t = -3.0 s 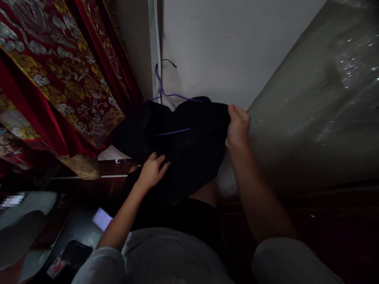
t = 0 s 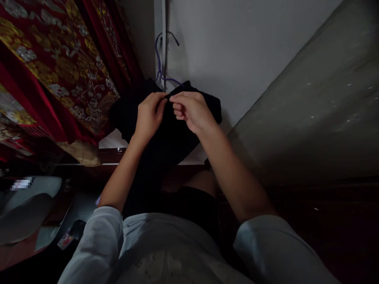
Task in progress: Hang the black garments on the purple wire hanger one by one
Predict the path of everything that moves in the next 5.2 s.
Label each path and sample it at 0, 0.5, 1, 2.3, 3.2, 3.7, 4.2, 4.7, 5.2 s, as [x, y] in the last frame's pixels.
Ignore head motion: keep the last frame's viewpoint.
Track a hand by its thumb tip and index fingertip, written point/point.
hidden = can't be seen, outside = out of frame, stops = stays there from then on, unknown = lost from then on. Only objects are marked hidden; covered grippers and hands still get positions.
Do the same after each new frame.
black zip-up garment: [165, 136] [149, 134] [164, 148] [151, 152] [165, 138] [166, 131] [159, 130] [149, 148] [147, 166]
purple wire hanger: [164, 82] [164, 82] [164, 82] [164, 82] [172, 84] [163, 82] [162, 81] [122, 87] [156, 123]
left hand: [170, 99]/[168, 96] [94, 91]/[108, 95] unknown
right hand: [168, 94]/[174, 102] [164, 131]/[167, 135] [175, 152]/[179, 157] [176, 109]/[178, 112] [213, 95]/[216, 89] [218, 83]/[216, 93] unknown

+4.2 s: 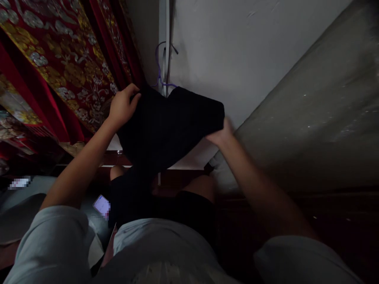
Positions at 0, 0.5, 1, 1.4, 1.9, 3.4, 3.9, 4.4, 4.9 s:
black zip-up garment: [160, 134] [150, 152] [147, 170] [155, 133] [166, 135] [165, 137] [161, 134] [160, 135] [157, 136]
purple wire hanger: [164, 88] [126, 92] [157, 127] [189, 82] [165, 86] [170, 92] stops
left hand: [142, 96]/[141, 94] [139, 99]/[138, 100] [180, 134]/[178, 130] [116, 74]/[118, 75] [157, 139]/[151, 133] [172, 175]/[169, 173] [167, 172]/[163, 171] [166, 172]/[168, 170] [166, 171]/[166, 170]

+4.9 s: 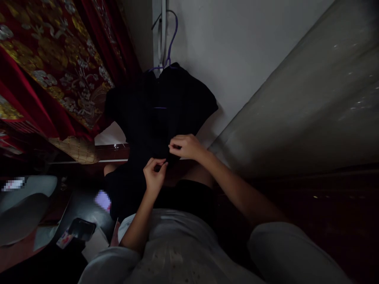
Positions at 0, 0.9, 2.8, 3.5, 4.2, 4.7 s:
black zip-up garment: [155, 126] [162, 128] [180, 133] [161, 159] [178, 164] [170, 148]
left hand: [166, 163]/[166, 162] [182, 80]/[179, 84] unknown
right hand: [171, 146]/[175, 151] [174, 81]/[178, 94] [181, 147]/[187, 156] [164, 153]/[164, 144] [181, 133]/[180, 133] [204, 72]/[193, 79]

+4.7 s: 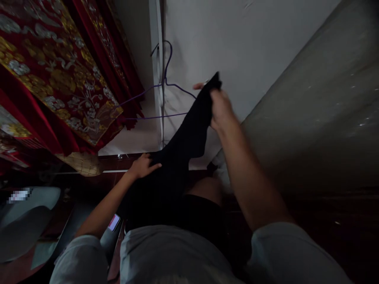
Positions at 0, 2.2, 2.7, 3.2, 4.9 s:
black zip-up garment: [172, 162] [180, 139] [177, 138] [163, 152] [173, 139]
purple wire hanger: [163, 96] [166, 87] [166, 85] [115, 73] hidden

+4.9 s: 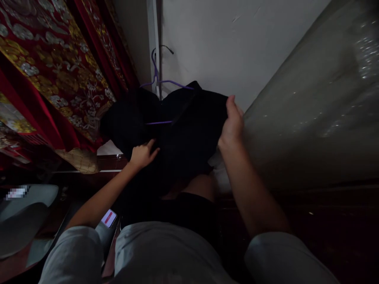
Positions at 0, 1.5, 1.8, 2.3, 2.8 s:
left hand: [158, 149]/[156, 140] [169, 168]/[169, 171] [176, 171]/[175, 175] [170, 106]/[172, 96] [169, 101]/[167, 107]

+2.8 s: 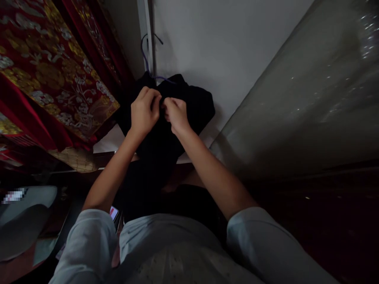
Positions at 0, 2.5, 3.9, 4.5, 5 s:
black zip-up garment: [161, 138] [161, 170] [160, 140] [165, 129] [163, 121]
purple wire hanger: [151, 79] [151, 79] [150, 88] [152, 84] [144, 76]
right hand: [161, 96]/[165, 106] [159, 152]/[155, 156] [207, 95]/[208, 90] unknown

